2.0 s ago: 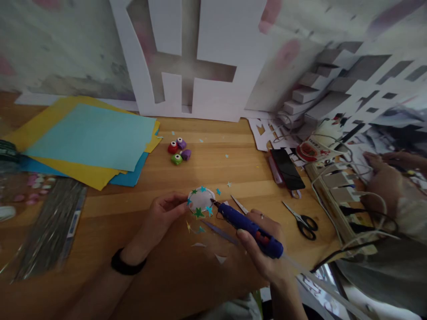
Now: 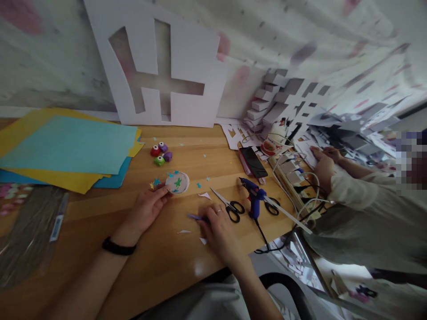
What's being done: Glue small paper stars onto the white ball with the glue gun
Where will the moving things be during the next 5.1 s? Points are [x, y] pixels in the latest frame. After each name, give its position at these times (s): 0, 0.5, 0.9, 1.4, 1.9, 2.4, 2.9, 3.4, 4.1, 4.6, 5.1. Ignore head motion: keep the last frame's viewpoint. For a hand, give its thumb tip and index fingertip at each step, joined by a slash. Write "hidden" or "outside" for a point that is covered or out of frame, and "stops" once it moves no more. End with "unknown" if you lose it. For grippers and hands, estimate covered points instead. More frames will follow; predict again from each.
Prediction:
metal tweezers: [196, 217] [222, 187] [216, 184] [218, 181] [200, 186] [201, 186] [202, 188] [203, 188] [203, 190] [204, 189] [202, 195]
small light blue paper star: [207, 179] [207, 179] [207, 179] [208, 176] [189, 177] stops
right hand: [202, 219]/[201, 220] [224, 190]/[222, 191] [217, 184]/[214, 186] [218, 182]/[214, 185] [200, 187]/[202, 196] [201, 186]/[200, 193] [202, 187]/[200, 192] [202, 188]/[199, 191] [200, 188]/[196, 189] [203, 188]/[198, 188] [198, 192]/[193, 193]

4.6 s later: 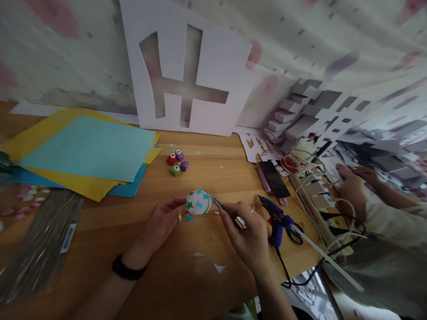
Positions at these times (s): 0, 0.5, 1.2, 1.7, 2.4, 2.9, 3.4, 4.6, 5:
white ball decorated with stars: [198, 203] [198, 204] [192, 200] [186, 199] [194, 198] [200, 206] stops
blue glue gun: [275, 214] [275, 214] [275, 214] [275, 214] [286, 221] [247, 231] [241, 227] [242, 230] [242, 230]
metal tweezers: [221, 207] [217, 212] [236, 216] [223, 235] stops
left hand: [192, 207]/[188, 202] [193, 207]/[189, 202] [183, 201]/[177, 198] [178, 202]/[172, 198] [188, 206]/[184, 195] [195, 215]/[191, 197] [196, 218]/[192, 196] [197, 214]/[191, 196] [198, 214]/[191, 200]
right hand: [224, 211]/[219, 210] [218, 215]/[212, 215] [243, 219]/[240, 216] [255, 234]/[264, 253] [274, 218]/[276, 225] [232, 229]/[241, 241] [226, 225]/[239, 238] [226, 227]/[238, 242] [226, 228]/[234, 241]

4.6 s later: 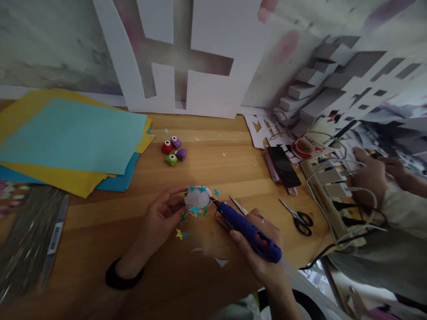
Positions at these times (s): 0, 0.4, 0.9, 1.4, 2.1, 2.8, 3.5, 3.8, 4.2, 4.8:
white ball decorated with stars: [197, 199] [199, 200] [195, 196] [190, 190] [184, 188] [188, 189] [194, 193] stops
blue glue gun: [248, 231] [248, 231] [287, 206] [288, 209] stops
metal tweezers: [223, 225] [223, 225] [223, 225] [223, 225] [238, 200] [230, 192] [225, 194] [225, 198] [224, 197] [225, 201]
small blue paper star: [216, 192] [216, 192] [216, 192] [216, 192] [216, 192] [216, 194] [207, 194] stops
left hand: [195, 211]/[189, 190] [197, 211]/[189, 194] [190, 204]/[184, 187] [185, 203]/[176, 185] [179, 200]/[172, 181] [181, 199]/[176, 182] [188, 203]/[185, 183] stops
right hand: [229, 228]/[243, 242] [229, 227]/[239, 240] [277, 199]/[277, 211] [252, 252]/[261, 251] [236, 204]/[233, 206] [226, 194]/[223, 198] [224, 197]/[221, 204] [219, 198]/[217, 206] [218, 197]/[215, 204] [221, 202]/[220, 208]

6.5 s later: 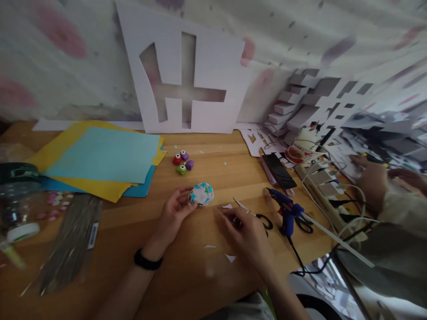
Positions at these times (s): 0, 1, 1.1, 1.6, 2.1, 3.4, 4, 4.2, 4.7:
white ball decorated with stars: [202, 194] [200, 196] [201, 199] [203, 205] stops
blue glue gun: [286, 206] [289, 206] [289, 205] [275, 230] [260, 224] [251, 225] [249, 227] [250, 228] [259, 215]
metal tweezers: [228, 214] [215, 236] stops
left hand: [199, 201]/[194, 188] [200, 207]/[193, 187] [203, 210]/[195, 188] [209, 218]/[200, 192] stops
right hand: [222, 214]/[222, 216] [273, 206]/[275, 211] [272, 203]/[275, 212] [264, 232]/[256, 237] [248, 225]/[250, 234] [237, 227]/[245, 235] [236, 230]/[243, 236] [237, 230]/[244, 238] [248, 213]/[252, 221]

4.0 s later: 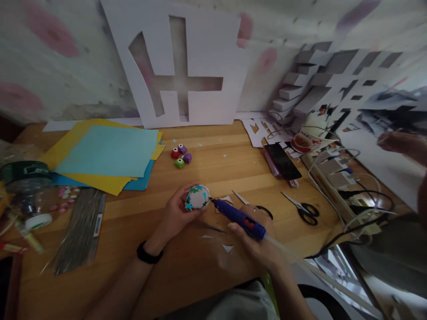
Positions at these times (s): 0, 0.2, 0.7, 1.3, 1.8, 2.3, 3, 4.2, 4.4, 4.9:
white ball decorated with stars: [198, 197] [199, 197] [199, 197] [191, 191] [188, 188] [186, 186] [183, 183] [184, 183] [184, 184] [190, 188]
blue glue gun: [240, 219] [241, 219] [253, 206] [281, 192] stops
metal tweezers: [211, 228] [211, 228] [211, 228] [211, 228] [206, 226] [242, 163] [231, 159] [231, 158] [221, 172] [208, 187]
small pale blue paper star: [225, 156] [225, 156] [225, 156] [225, 156] [225, 156] [225, 156] [225, 156] [222, 154] [212, 169] [199, 183]
left hand: [207, 208]/[199, 186] [208, 209]/[199, 185] [206, 210]/[198, 185] [199, 203]/[188, 184] [195, 198]/[186, 180] [193, 195]/[185, 178] [189, 189]/[184, 176] [190, 190]/[184, 176] [192, 192]/[184, 176] [199, 197]/[189, 178]
right hand: [228, 221]/[238, 227] [229, 221]/[239, 229] [244, 204]/[249, 213] [276, 213]/[287, 220] [212, 230]/[216, 220] [240, 167]/[240, 167] [232, 158]/[232, 161] [228, 158]/[229, 161] [218, 173]/[222, 178] [205, 188]/[213, 196]

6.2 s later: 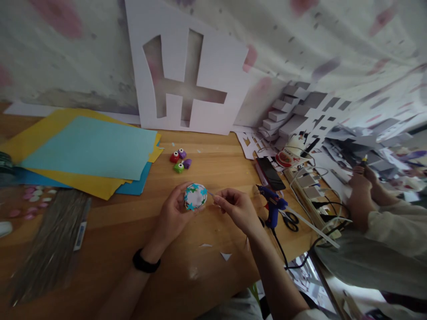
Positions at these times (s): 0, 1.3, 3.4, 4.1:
white ball decorated with stars: [195, 196] [194, 196] [209, 179] [209, 179]
metal tweezers: [213, 195] [212, 196] [236, 178] [236, 178]
left hand: [205, 205]/[194, 185] [204, 205]/[193, 185] [194, 173]/[189, 168] [185, 147]/[182, 146]

